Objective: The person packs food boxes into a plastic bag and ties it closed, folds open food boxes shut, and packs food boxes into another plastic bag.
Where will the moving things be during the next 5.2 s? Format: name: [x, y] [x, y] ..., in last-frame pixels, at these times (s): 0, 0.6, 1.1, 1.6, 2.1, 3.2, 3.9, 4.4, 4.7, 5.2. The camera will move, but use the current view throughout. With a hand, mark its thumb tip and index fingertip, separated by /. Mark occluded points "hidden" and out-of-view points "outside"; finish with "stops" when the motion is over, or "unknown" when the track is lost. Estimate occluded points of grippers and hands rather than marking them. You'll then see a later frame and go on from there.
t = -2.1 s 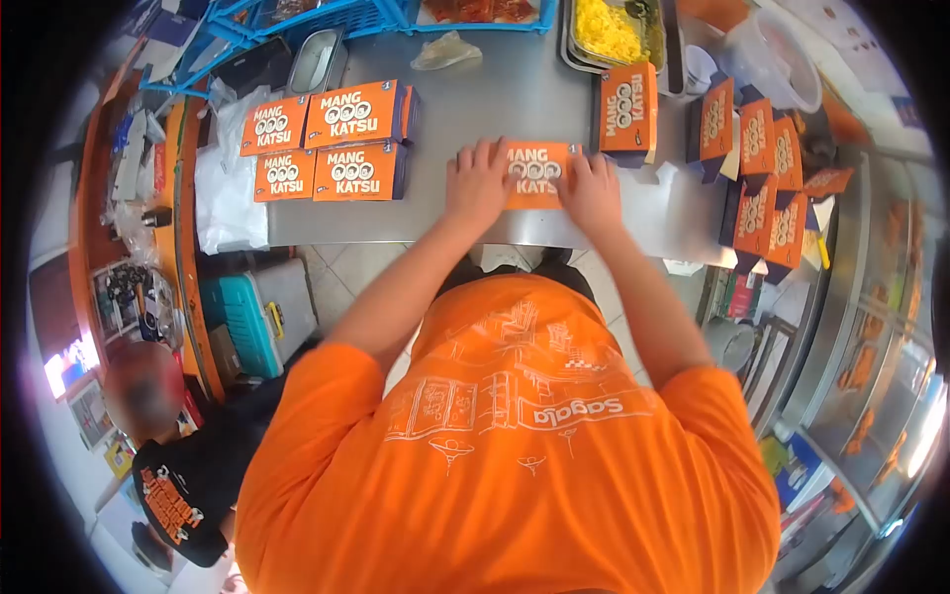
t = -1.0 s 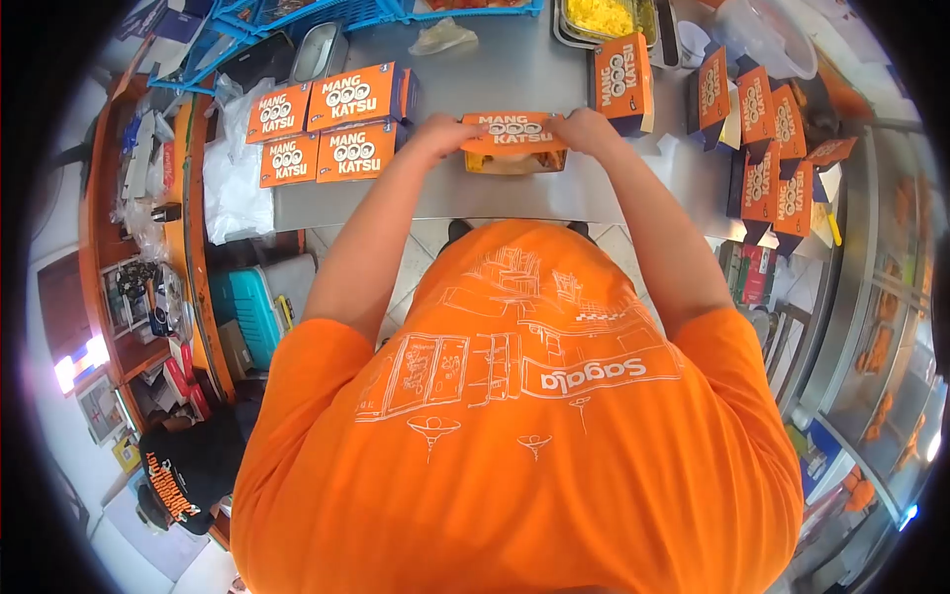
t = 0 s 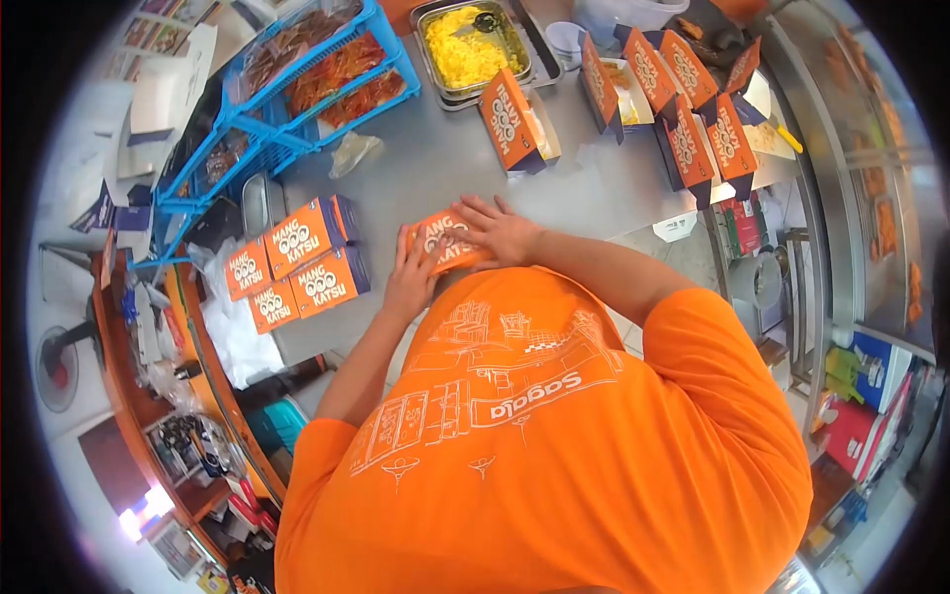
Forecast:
orange Mang Katsu food box: [448, 242] [450, 245] [401, 171] [389, 170] stops
orange Mang Katsu food box: [612, 89] [612, 89] [615, 96] [572, 222] [431, 284] [436, 237] [438, 251] [429, 254] [433, 249] [414, 228]
left hand: [440, 270]/[447, 240] [452, 283]/[448, 248] [405, 192]/[400, 165] [464, 229]/[467, 224] [430, 240]/[438, 223] [413, 250]/[394, 241] [422, 281]/[396, 277] [439, 281]/[410, 253] [448, 281]/[437, 247] [371, 267]/[359, 246]
right hand: [476, 267]/[452, 232] [480, 262]/[472, 243] [632, 146]/[628, 141] [529, 256]/[525, 252] [464, 275]/[458, 262] [459, 218]/[476, 208] [464, 238]/[469, 202] [456, 240]/[438, 202] [476, 252]/[440, 240] [462, 253]/[432, 227]

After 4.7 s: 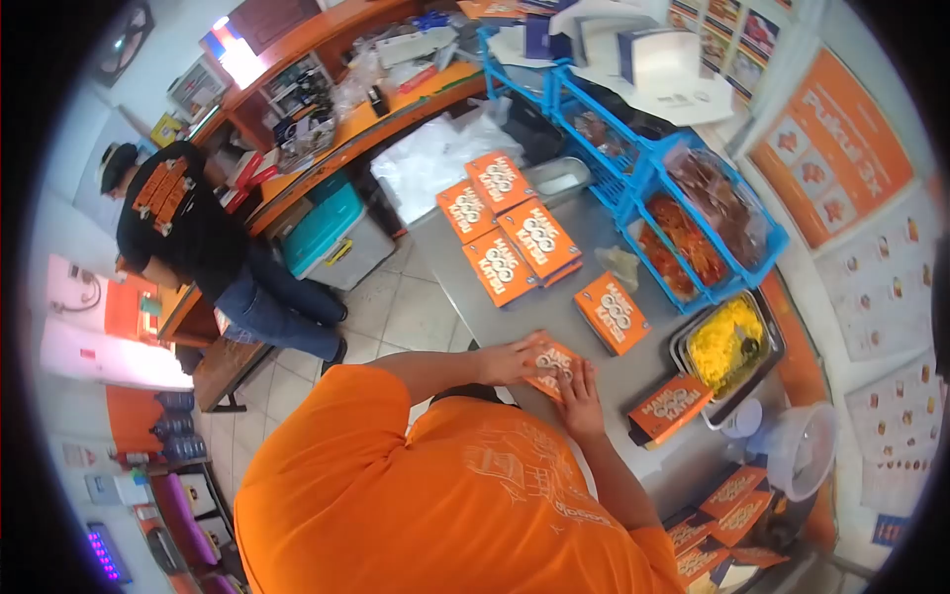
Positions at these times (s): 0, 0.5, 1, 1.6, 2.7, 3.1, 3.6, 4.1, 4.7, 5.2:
orange Mang Katsu food box: [612, 312] [612, 312] [612, 312] [612, 312] [612, 312] [612, 312] [610, 306] [628, 328] [624, 331] [620, 334]
orange Mang Katsu food box: [552, 368] [570, 352] [559, 364] [553, 364] [534, 326] [534, 330] [539, 344] stops
left hand: [524, 382]/[554, 369] [532, 325]/[550, 311] [370, 112]/[373, 118] [376, 118]/[375, 120] [513, 326]/[511, 335] [506, 344]/[504, 347] [459, 275]/[455, 289] [384, 110]/[384, 113] [384, 112]/[384, 119] [389, 124]/[393, 126]
right hand: [555, 402]/[560, 372] [552, 391]/[571, 363] [540, 372]/[565, 354] [534, 363]/[561, 349] [514, 360]/[540, 336] [521, 363]/[521, 332] [591, 326]/[619, 305] [590, 321]/[617, 306] [580, 303]/[608, 288] [578, 320]/[608, 307]

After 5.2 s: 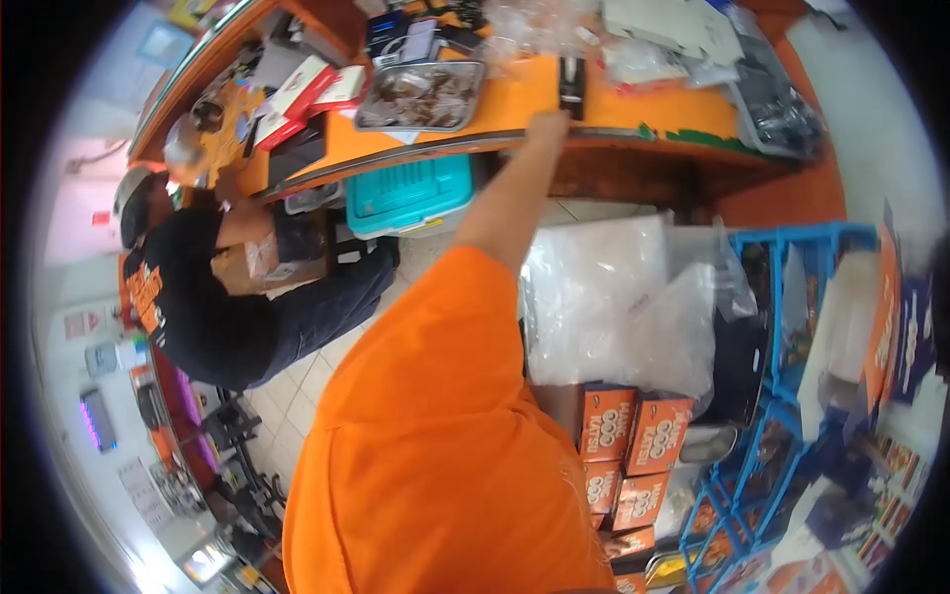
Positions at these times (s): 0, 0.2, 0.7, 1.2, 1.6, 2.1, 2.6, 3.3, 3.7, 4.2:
orange Mang Katsu food box: [631, 544] [628, 543] [639, 530] [645, 534] [644, 516] [645, 531] stops
clear plastic bag: hidden hidden hidden hidden hidden hidden [599, 291] [597, 291] [598, 304] [670, 348]
left hand: [571, 119]/[575, 124] [554, 115]/[542, 121] [632, 544]/[633, 541] [630, 538]/[621, 537] [623, 505]/[616, 502] [601, 563]/[603, 551] [575, 314]/[578, 309] [545, 304]/[553, 306] [576, 313]/[573, 304] [756, 335]/[752, 301]
right hand: [618, 504]/[644, 511] [611, 512]/[635, 521] [616, 540]/[642, 543] [621, 536]/[644, 542] [622, 535]/[639, 532] [619, 537]/[639, 535] [618, 555]/[635, 566] [572, 461]/[577, 456] [580, 416]/[586, 409] [601, 369]/[593, 357]

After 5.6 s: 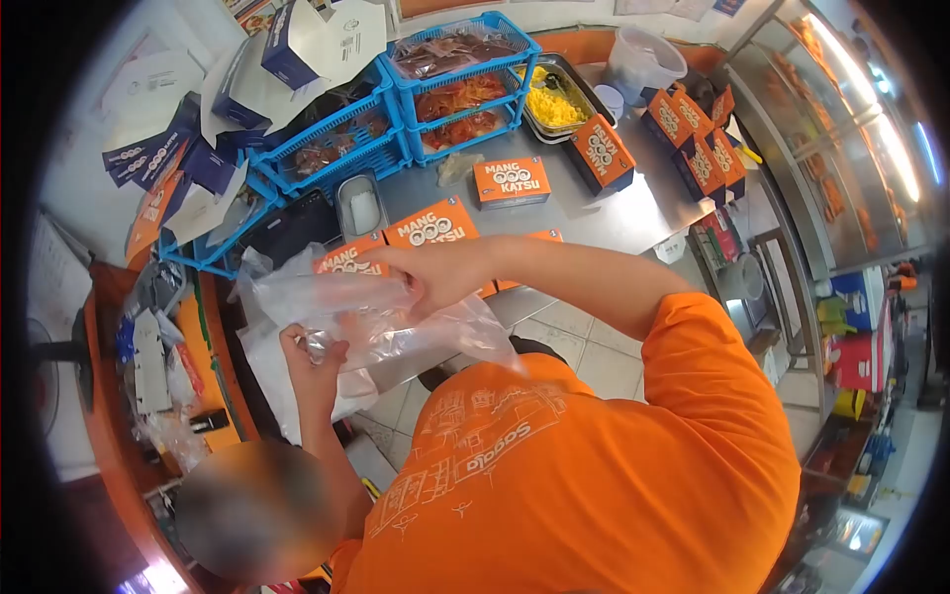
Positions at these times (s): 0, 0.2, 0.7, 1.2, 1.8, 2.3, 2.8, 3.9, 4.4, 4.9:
orange Mang Katsu food box: [531, 252] [531, 252] [531, 252] [531, 252] [531, 252] [531, 252] [531, 252] [531, 256] [536, 265] [260, 422]
clear plastic bag: [389, 319] [404, 335] [429, 421] [396, 434] [343, 444] [262, 397] [215, 412] [291, 385] [248, 421] [261, 430]
left hand: [341, 346]/[313, 330] [409, 354]/[375, 343] [447, 421]/[424, 401] [365, 421]/[369, 414] [325, 443]/[304, 423] [220, 435]/[233, 426] [170, 460]/[165, 447] [211, 435]/[221, 428] [193, 420]/[205, 420] [206, 409]/[215, 406]
right hand: [415, 318]/[360, 267] [414, 343]/[384, 287] [445, 386]/[400, 387] [380, 435]/[396, 421] [333, 401]/[296, 382] [252, 327]/[266, 312] [232, 382]/[223, 361] [569, 272]/[528, 229] [545, 295]/[532, 233] [259, 448]/[251, 391]

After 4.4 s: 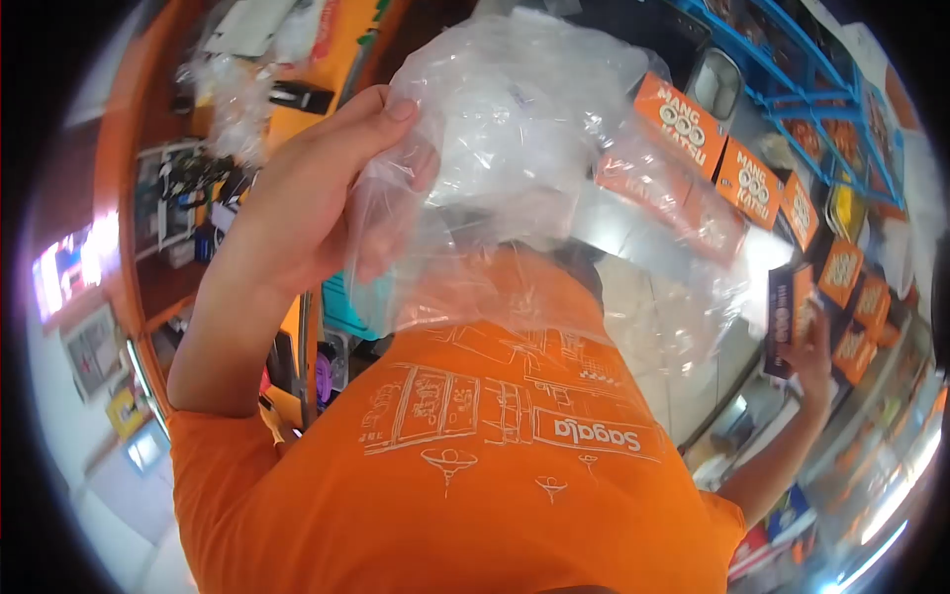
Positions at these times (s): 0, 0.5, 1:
orange Mang Katsu food box: [790, 319] [472, 189] [451, 113]
clear plastic bag: [542, 208] [481, 200] [498, 136]
left hand: [405, 107]/[426, 124] [391, 92]/[412, 99] [385, 89]/[400, 94]
right hand: [780, 347]/[807, 300] [522, 262]/[552, 153] [438, 133]/[501, 106]

